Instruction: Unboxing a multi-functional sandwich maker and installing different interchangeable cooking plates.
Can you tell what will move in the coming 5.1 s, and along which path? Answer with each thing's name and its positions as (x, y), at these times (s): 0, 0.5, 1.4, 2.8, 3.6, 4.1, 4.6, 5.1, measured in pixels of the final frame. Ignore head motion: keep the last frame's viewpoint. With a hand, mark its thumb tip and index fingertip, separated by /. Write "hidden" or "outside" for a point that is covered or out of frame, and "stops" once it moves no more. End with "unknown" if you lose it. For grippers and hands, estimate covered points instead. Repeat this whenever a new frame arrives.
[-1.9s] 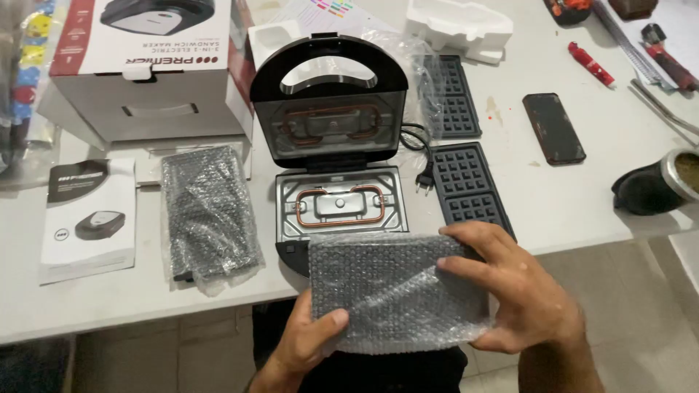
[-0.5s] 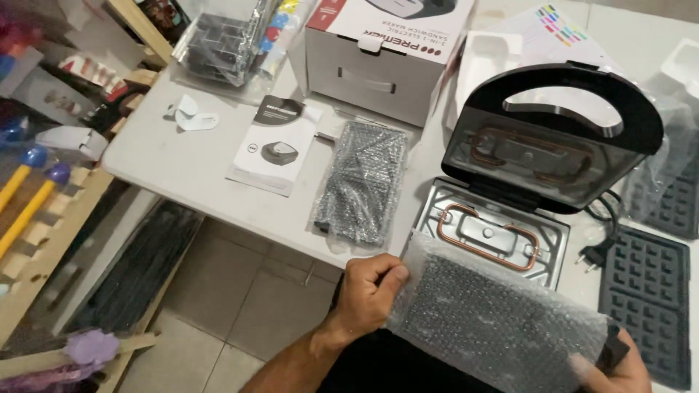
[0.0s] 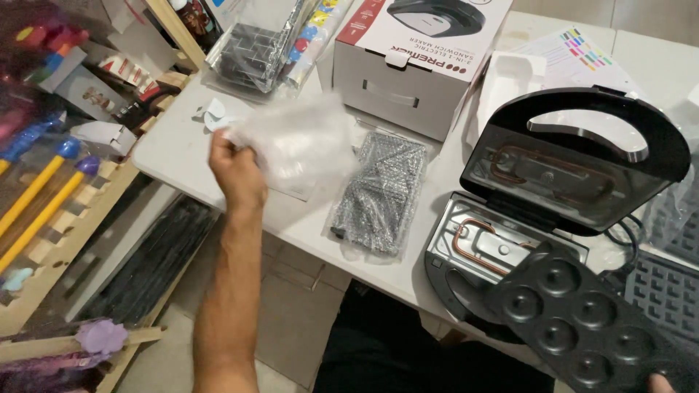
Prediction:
black donut plate: (562, 334) (611, 326) (498, 278) (567, 251) (549, 241) (524, 246) (515, 241) (512, 242)
clear bubble wrap sleeve: (295, 142) (295, 50) (300, 91) stops
left hand: (252, 154)/(242, 132) (276, 83)/(269, 67) (408, 250)/(434, 237) (256, 210)/(243, 197) (459, 220)/(467, 208) (449, 227)/(450, 218) (450, 229)/(446, 212) (449, 230)/(445, 214)

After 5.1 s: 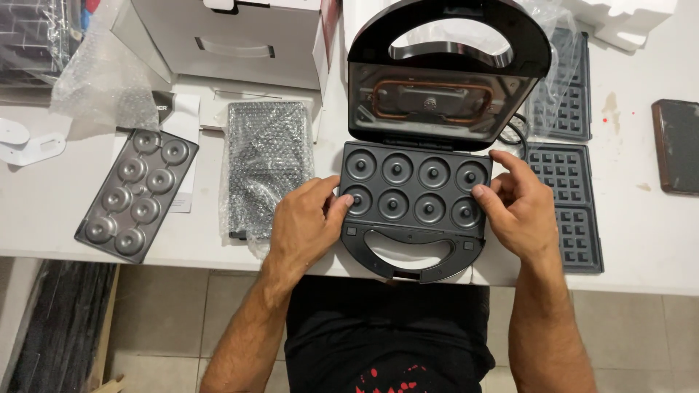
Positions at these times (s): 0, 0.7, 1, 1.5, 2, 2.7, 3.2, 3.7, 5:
black donut plate: (414, 188) (408, 318) (461, 250) (423, 216) (416, 191) (408, 192) stops
left hand: (349, 199)/(341, 181) (387, 249)/(391, 206) (368, 268)/(374, 223) (345, 212)/(341, 176) (354, 215)/(339, 177) (350, 221)/(332, 182) (337, 211)/(338, 180) (338, 210)/(334, 180) (346, 235)/(330, 195)
right hand: (481, 187)/(494, 155) (445, 321)/(437, 305) (478, 285)/(486, 259) (480, 273)/(499, 223) (469, 229)/(483, 192) (470, 230)/(488, 188) (475, 227)/(476, 198) stops

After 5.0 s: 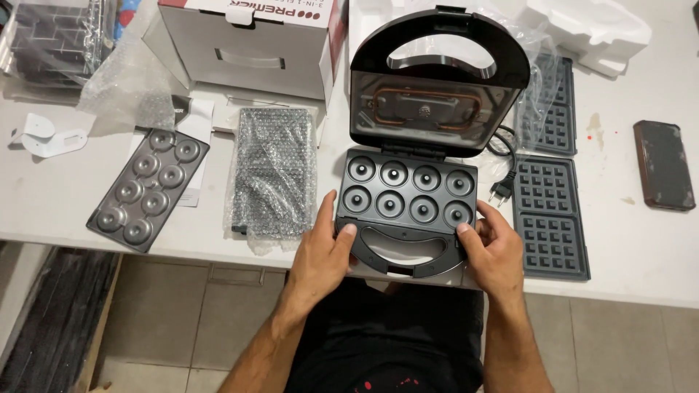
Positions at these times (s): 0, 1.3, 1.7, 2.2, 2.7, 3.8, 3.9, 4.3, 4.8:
black donut plate: (149, 189) (153, 178) (190, 195) (383, 149) (389, 150) (468, 113) (449, 109) (437, 111) (434, 112)
left hand: (348, 228)/(334, 192) (160, 225)/(102, 185) (105, 242)/(181, 216) (238, 120)/(352, 151) (269, 119)/(360, 150) (382, 172)/(381, 145) (370, 145)/(366, 112) (367, 110)/(357, 82) (365, 109)/(351, 90)
right hand: (467, 228)/(474, 203) (474, 224)/(486, 202) (488, 204)/(504, 178) (460, 162)/(463, 140) (460, 167)/(461, 149) (495, 158)/(495, 137) (534, 142)/(538, 116) (507, 120)/(507, 119) (498, 121)/(505, 119)

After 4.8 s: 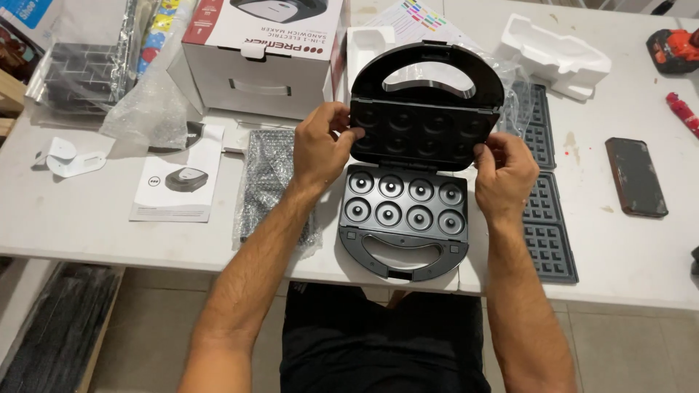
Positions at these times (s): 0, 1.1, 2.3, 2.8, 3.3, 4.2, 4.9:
left hand: (359, 132)/(347, 115) (366, 141)/(363, 125) (365, 90)/(367, 88) (351, 96)/(365, 116) (352, 112)/(368, 113) (363, 215)/(358, 187) (371, 227)/(369, 224)
right hand: (479, 140)/(484, 139) (456, 158)/(470, 133) (471, 101)/(473, 105) (488, 101)/(465, 110) (472, 121)/(468, 109) (458, 226)/(473, 202) (452, 245)/(453, 246)

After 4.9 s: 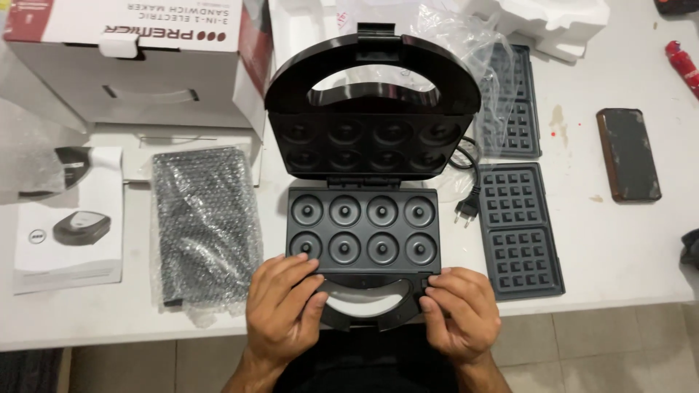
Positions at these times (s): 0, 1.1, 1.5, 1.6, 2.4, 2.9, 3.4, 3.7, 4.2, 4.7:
black and silver sandwich maker: (367, 188) (383, 240) (368, 239) (369, 238) (366, 235) (364, 230) (352, 216) (269, 192) (257, 193) (261, 198)
left hand: (322, 292)/(322, 280) (386, 254)/(390, 223) (370, 341)/(377, 315) (370, 337)/(376, 317) (385, 339)/(375, 314) (366, 333)/(360, 317) (363, 320)/(335, 309) (212, 356)/(196, 361) (176, 337)/(183, 330) (244, 314)/(185, 324)
right hand: (425, 295)/(427, 292) (450, 308)/(461, 287) (469, 343)/(471, 286) (468, 342)/(469, 286) (455, 338)/(463, 287) (452, 332)/(463, 284) (460, 331)/(467, 283) (454, 327)/(467, 285) (455, 307)/(470, 276) (446, 290)/(456, 259)

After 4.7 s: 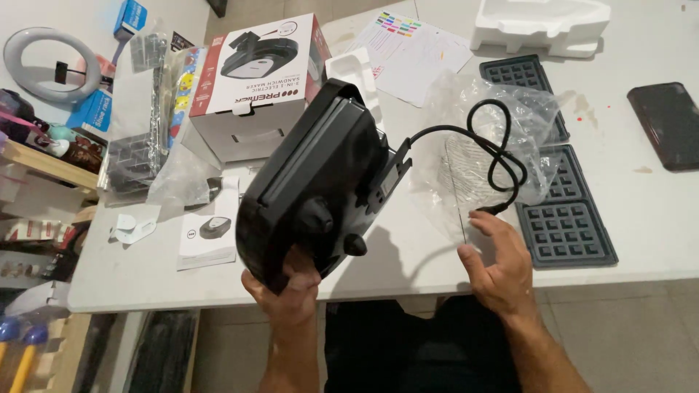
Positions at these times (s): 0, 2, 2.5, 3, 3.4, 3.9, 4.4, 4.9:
black and silver sandwich maker: (319, 191) hidden (207, 240) (341, 251) (402, 200) (384, 200) (408, 206) (411, 207)
clear plastic bag: (481, 147) (481, 147) (481, 147) (433, 67) (403, 73) stops
right hand: (464, 246)/(471, 221) (392, 247)/(376, 175) (477, 184)/(528, 109) (491, 59)/(483, 49) (482, 107)/(496, 73) (430, 259)/(440, 243) (493, 144)/(485, 130) (476, 149)/(460, 126)

